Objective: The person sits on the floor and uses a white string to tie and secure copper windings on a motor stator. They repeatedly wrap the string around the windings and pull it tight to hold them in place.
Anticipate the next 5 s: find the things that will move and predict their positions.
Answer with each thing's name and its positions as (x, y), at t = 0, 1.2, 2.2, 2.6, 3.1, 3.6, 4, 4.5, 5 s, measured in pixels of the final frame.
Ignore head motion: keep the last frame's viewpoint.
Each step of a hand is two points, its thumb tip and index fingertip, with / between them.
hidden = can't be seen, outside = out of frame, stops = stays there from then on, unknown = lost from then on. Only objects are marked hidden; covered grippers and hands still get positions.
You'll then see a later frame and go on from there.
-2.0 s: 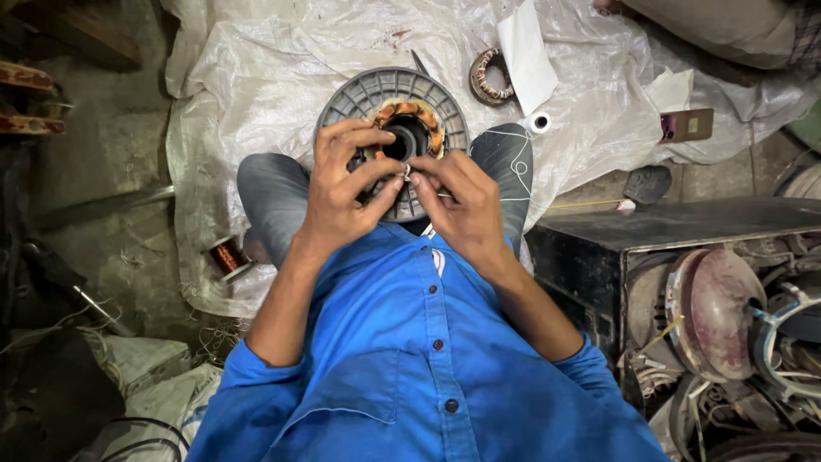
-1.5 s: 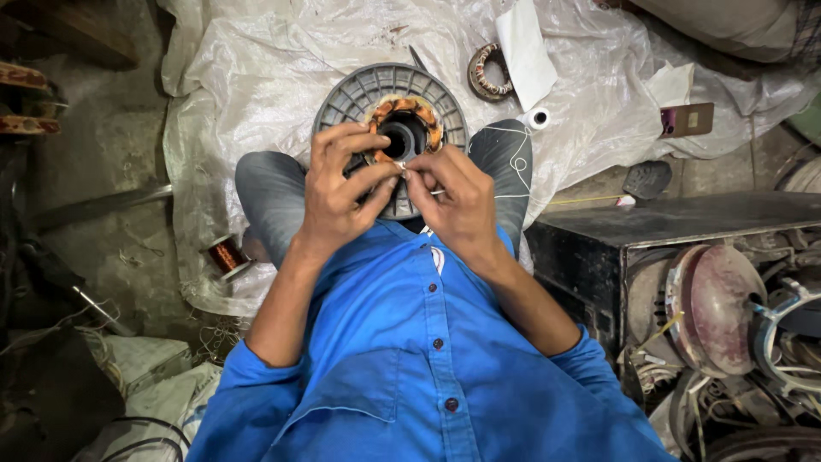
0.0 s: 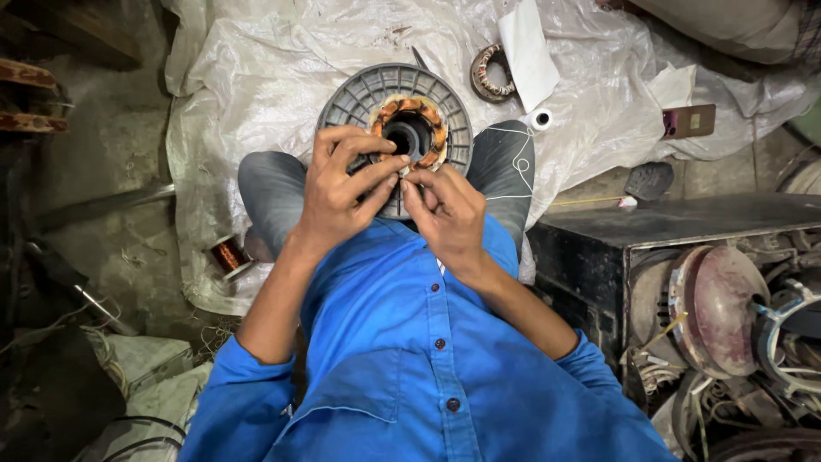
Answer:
white string: (500, 198) (513, 196) (507, 197) (508, 197) (496, 196) (496, 207) (496, 230) (481, 228) (475, 220)
left hand: (393, 181)/(402, 160) (406, 177)/(405, 158) (403, 178)/(403, 155) (404, 177)/(405, 160) (404, 175)/(406, 157) (400, 176)/(403, 157) (402, 183)/(407, 159) (405, 185)/(403, 162) (410, 206)/(419, 185)
right hand: (405, 184)/(409, 176) (422, 179)/(427, 167) (414, 171)/(421, 167) (416, 181)/(421, 171) (422, 198)/(424, 191) (413, 217)/(409, 207) (427, 247)/(424, 244) (431, 234)/(424, 248) (416, 264)/(426, 262)

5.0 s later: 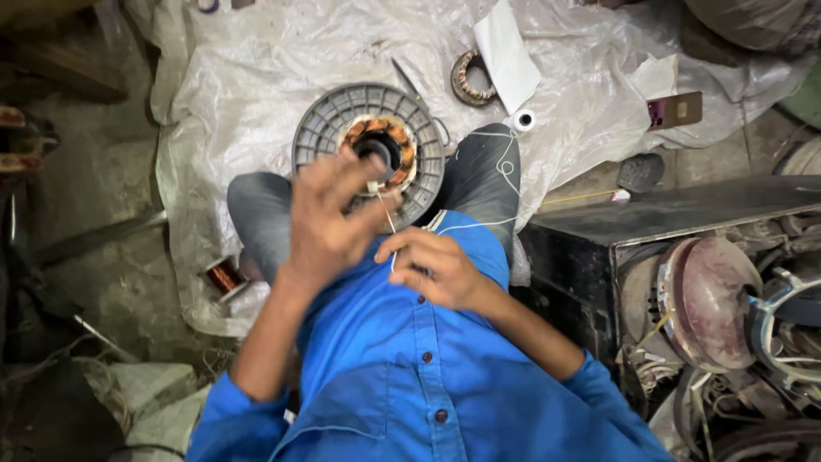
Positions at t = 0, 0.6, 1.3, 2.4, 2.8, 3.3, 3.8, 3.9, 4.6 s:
white string: (452, 228) (446, 247) (442, 250) (420, 264) (400, 261) (410, 272) stops
left hand: (386, 219)/(391, 198) (423, 292)/(426, 279) (406, 265)/(409, 250) (392, 231)/(390, 220) (378, 225)/(374, 221) (377, 200)/(358, 165) (372, 204)/(361, 176) (372, 205)/(361, 177) (375, 203)/(360, 169)
right hand: (395, 276)/(405, 274) (466, 157)/(471, 152) (480, 124)/(477, 117) (403, 231)/(404, 212) (419, 210)/(422, 203) (422, 165)/(426, 160) (416, 171)/(420, 167) (417, 171)/(421, 167) (400, 174)/(399, 167)

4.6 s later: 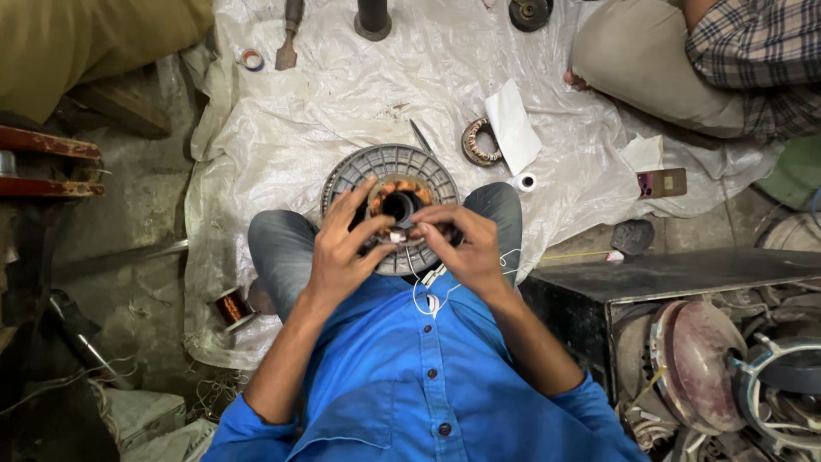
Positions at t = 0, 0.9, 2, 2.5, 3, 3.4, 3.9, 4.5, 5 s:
white string: (426, 312) (427, 323) (464, 373) (346, 388) (323, 410) (389, 341) (421, 310) (384, 351) (387, 346)
left hand: (398, 249)/(389, 219) (418, 357)/(417, 345) (433, 416)/(426, 399) outside/(213, 446) (192, 419)/(202, 420) (333, 451)/(342, 430) (444, 373)/(433, 360) (371, 261)/(364, 249) (402, 258)/(393, 251)
right hand: (424, 226)/(424, 219) (436, 272)/(439, 250) (609, 186)/(612, 183) (610, 180)/(617, 180) (573, 198)/(591, 194) (375, 295)/(373, 291) (405, 255)/(412, 246) (404, 338)/(407, 327) (405, 374)/(403, 361)

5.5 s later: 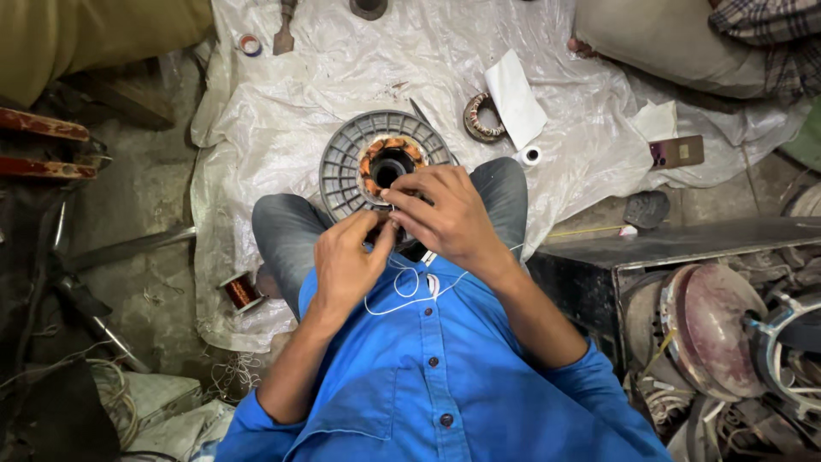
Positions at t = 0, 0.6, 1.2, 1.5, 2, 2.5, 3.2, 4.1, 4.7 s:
white string: (398, 300) (395, 301) (397, 299) (407, 295) (381, 307) (379, 305) (377, 307) (470, 243) (391, 247)
left hand: (393, 222)/(386, 220) (394, 223)/(386, 222) (395, 232)/(387, 230) (412, 249)/(404, 242) (392, 214)/(388, 186) (391, 207)/(388, 185) (398, 216)/(396, 190) (401, 279)/(397, 266) (310, 271)/(319, 276)
right hand: (400, 220)/(394, 196) (398, 206)/(398, 191) (398, 205)/(397, 191) (403, 223)/(406, 213) (408, 256)/(407, 252) (434, 231)/(424, 251) (438, 275)/(439, 277) (569, 177)/(578, 175) (482, 230)/(482, 216)

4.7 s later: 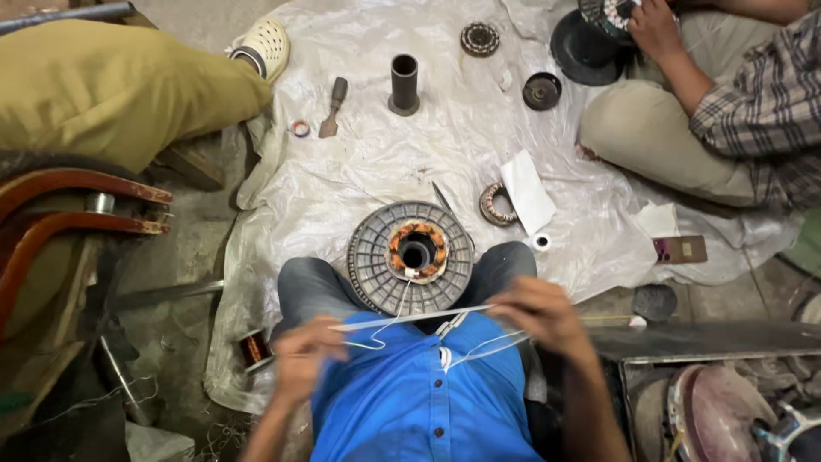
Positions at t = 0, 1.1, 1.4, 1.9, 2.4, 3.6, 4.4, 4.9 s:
white string: (410, 318) (383, 299) (395, 321) (379, 342) (396, 341) stops
left hand: (334, 335)/(341, 340) (326, 320)/(313, 305) (410, 351)/(414, 342) (350, 359)/(350, 371) (396, 352)/(393, 351) (408, 310)/(403, 311) (414, 290)/(400, 266) (416, 289)/(404, 262)
right hand: (495, 310)/(495, 297) (467, 324)/(468, 314) (443, 336)/(444, 325) (506, 279)/(505, 267) (573, 278)/(566, 270) (444, 318)/(442, 308) (443, 269)/(444, 265) (430, 270)/(428, 260)

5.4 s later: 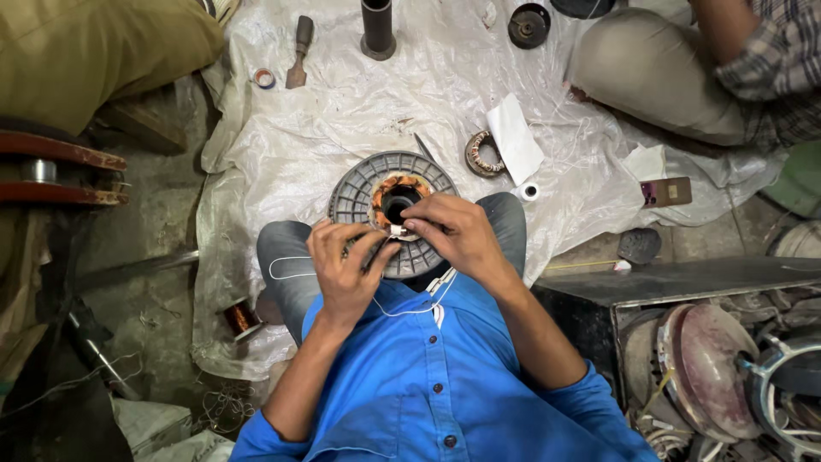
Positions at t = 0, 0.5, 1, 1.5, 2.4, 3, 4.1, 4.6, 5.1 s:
white string: (389, 313) (389, 269) (376, 289) (394, 251) (435, 232) (444, 227) (438, 225) (436, 225) (431, 228)
left hand: (397, 248)/(383, 235) (420, 302)/(402, 296) (436, 334)/(435, 326) (397, 299)/(414, 293) (373, 288)/(397, 292) (384, 301)/(402, 301) (399, 234)/(404, 215) (394, 239)/(400, 224) (394, 238)/(393, 222)
right hand: (409, 226)/(407, 213) (436, 236)/(438, 211) (424, 312)/(415, 300) (528, 246)/(529, 245) (579, 215)/(596, 211) (589, 212)/(591, 207) (414, 260)/(413, 252) stops

